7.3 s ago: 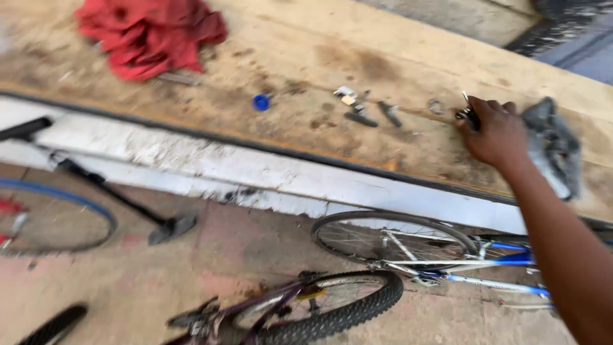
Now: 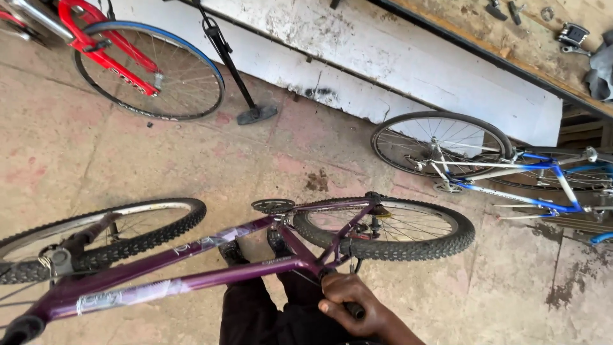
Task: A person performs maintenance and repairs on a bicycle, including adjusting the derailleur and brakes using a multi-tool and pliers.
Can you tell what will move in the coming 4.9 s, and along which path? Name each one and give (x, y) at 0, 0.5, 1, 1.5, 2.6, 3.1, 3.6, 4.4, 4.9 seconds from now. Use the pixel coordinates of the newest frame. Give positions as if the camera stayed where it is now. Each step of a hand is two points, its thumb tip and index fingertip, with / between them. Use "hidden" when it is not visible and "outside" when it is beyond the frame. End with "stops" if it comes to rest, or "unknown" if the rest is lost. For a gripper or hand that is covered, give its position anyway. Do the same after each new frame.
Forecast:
purple mountain bike: (206, 273) (213, 239) (209, 240) (133, 311) (126, 333) (118, 329) (99, 331) (60, 341) (83, 306)
right hand: (317, 300)/(347, 309) (360, 246)/(361, 253) (353, 231)/(356, 235) (117, 159)/(23, 148) (138, 159)/(78, 157) (141, 163)/(86, 156) (115, 186)/(76, 157) (74, 194)/outside (104, 212)/outside

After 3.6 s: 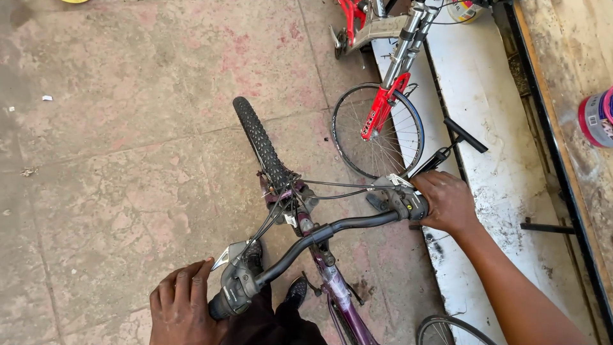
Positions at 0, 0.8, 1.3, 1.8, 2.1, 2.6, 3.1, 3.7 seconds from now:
purple mountain bike: (332, 281) (329, 267) (296, 237) (299, 230) (295, 237) (298, 235) (302, 235) (299, 245)
left hand: (240, 302)/(209, 259) (236, 317)/(211, 262) (276, 184)/(276, 190) (286, 184)/(287, 188) (277, 185)/(285, 185) (280, 187)/(287, 190) (287, 181)/(287, 189) (281, 197)/(287, 181)
right hand: (412, 219)/(414, 186) (409, 209)/(395, 167) (411, 233)/(375, 185) (387, 228)/(387, 189) (388, 239)/(400, 225) (390, 230)/(401, 224) (387, 214)/(404, 218) (389, 225)/(400, 225)

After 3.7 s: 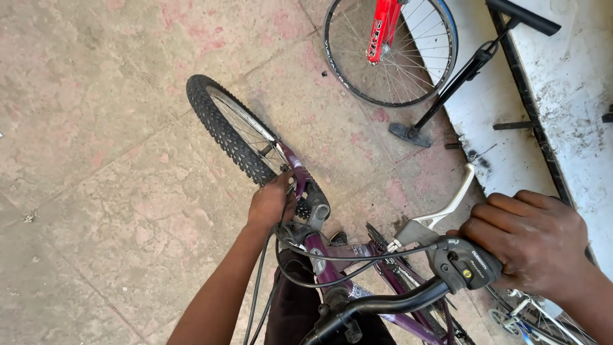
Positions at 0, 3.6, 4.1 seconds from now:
purple mountain bike: (328, 273) (567, 301) outside
left hand: (288, 196)/(289, 170) (603, 245)/(575, 233) outside
right hand: (455, 242)/(472, 236) (532, 319)/(532, 306) outside

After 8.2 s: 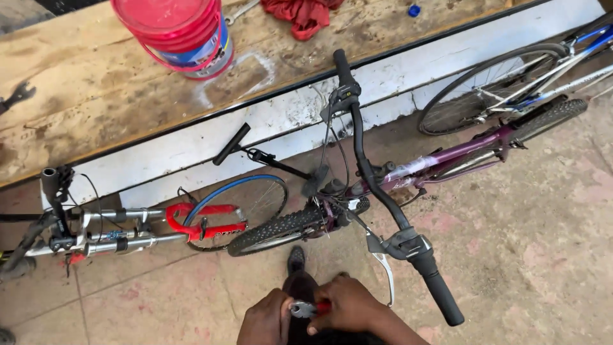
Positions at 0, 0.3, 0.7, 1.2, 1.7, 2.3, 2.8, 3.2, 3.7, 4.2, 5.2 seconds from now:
red-handled pliers: (310, 309) (320, 277) (332, 221) (325, 213) (325, 215) (322, 213) (319, 212) (321, 212) (321, 209) (325, 209) (327, 215)
left hand: (289, 302)/(287, 307) (302, 238)/(307, 248) (303, 199)/(309, 200) (306, 198)/(313, 195) (304, 198)/(312, 195) (307, 212)/(315, 196) (305, 217)/(315, 195) (307, 216)/(316, 195) (307, 214)/(314, 195) (305, 212)/(310, 194) (305, 203)/(311, 195)
right hand: (310, 333)/(327, 311) (314, 292)/(308, 294) (329, 233)/(334, 226) (324, 229)/(332, 219) (322, 229)/(328, 217) (320, 226)/(325, 217) (313, 228)/(323, 220) (319, 228)/(327, 220) (322, 226)/(328, 213) (331, 226)/(330, 217) (333, 233)/(336, 222)

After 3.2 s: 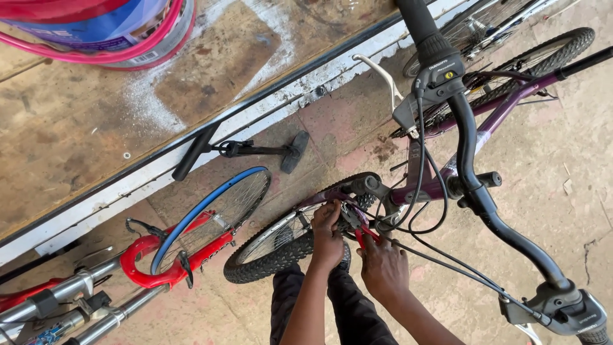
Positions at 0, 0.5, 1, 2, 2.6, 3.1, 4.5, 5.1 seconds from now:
purple mountain bike: (471, 149) (471, 149) (471, 149) (471, 149) (471, 149) (471, 149) (464, 154) (461, 162)
red-handled pliers: (357, 225) (359, 224) (361, 220) (368, 229) (368, 235) hidden (496, 121) (497, 126)
left hand: (333, 229)/(340, 200) (335, 228)/(339, 202) (335, 228)/(333, 200) (334, 218)/(336, 203) (340, 198)/(336, 219) (338, 196)/(343, 205) (347, 186)/(354, 199) (343, 193)/(352, 200)
right hand: (363, 250)/(367, 234) (369, 248)/(369, 226) (376, 244)/(370, 229) (386, 255)/(382, 237) (382, 264)/(377, 239) (471, 302)/(475, 294) (456, 155)/(477, 182) (457, 155)/(478, 180)

